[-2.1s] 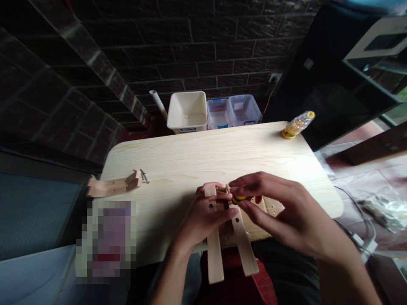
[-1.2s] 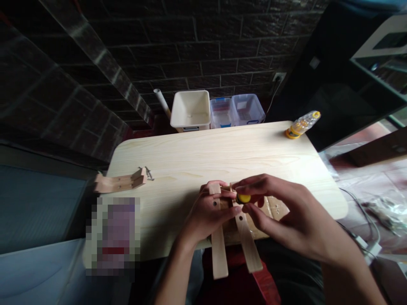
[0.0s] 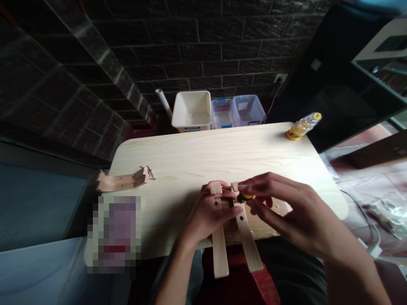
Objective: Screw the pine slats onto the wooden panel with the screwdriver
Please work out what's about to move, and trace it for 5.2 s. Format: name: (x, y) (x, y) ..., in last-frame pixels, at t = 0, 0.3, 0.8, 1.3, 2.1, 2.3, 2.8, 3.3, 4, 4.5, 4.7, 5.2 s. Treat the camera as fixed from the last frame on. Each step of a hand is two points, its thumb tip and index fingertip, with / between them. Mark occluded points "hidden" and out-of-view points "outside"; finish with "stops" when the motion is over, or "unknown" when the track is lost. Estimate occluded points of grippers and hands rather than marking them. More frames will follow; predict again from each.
yellow and black screwdriver: (244, 197) (245, 198) (246, 196) (246, 195) (247, 194) (246, 197) (245, 193) (247, 194) (245, 194) (238, 200) (237, 201) (241, 208)
right hand: (253, 209)/(240, 200) (255, 208)/(243, 200) (254, 210)/(243, 201) (254, 209)/(245, 200) (255, 208)/(247, 200) (254, 210)/(244, 200) (254, 208)/(245, 200) (255, 207)/(251, 201) (254, 208)/(250, 201) (247, 209)/(231, 206) (247, 200)/(244, 203) (245, 213)/(246, 207)

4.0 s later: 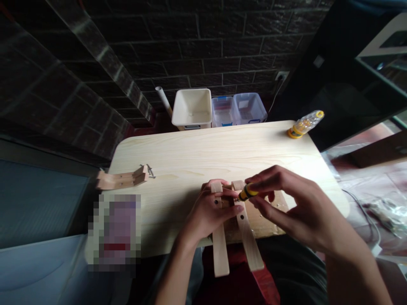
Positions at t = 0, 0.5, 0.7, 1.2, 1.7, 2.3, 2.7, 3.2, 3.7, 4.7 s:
yellow and black screwdriver: (247, 192) (240, 199) (239, 199) (243, 206) (249, 199) stops
right hand: (256, 207)/(252, 200) (249, 208)/(232, 205) (248, 199)/(245, 202) (247, 212)/(247, 206) (253, 199)/(254, 193) (253, 202)/(245, 190) (251, 204)/(244, 190) (253, 205)/(246, 191) (254, 205)/(248, 195) (251, 202)/(248, 197)

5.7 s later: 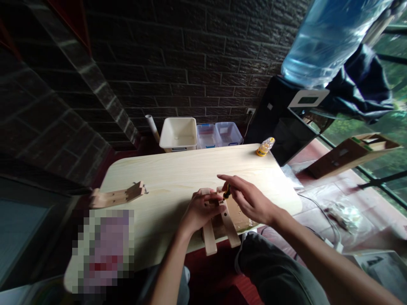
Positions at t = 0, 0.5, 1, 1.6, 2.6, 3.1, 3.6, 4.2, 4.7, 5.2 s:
right hand: (232, 192)/(218, 178) (230, 185)/(222, 188) (231, 186)/(225, 186) (230, 194)/(222, 187) (232, 197)/(226, 179) (232, 198)/(223, 184) (236, 194)/(228, 189) stops

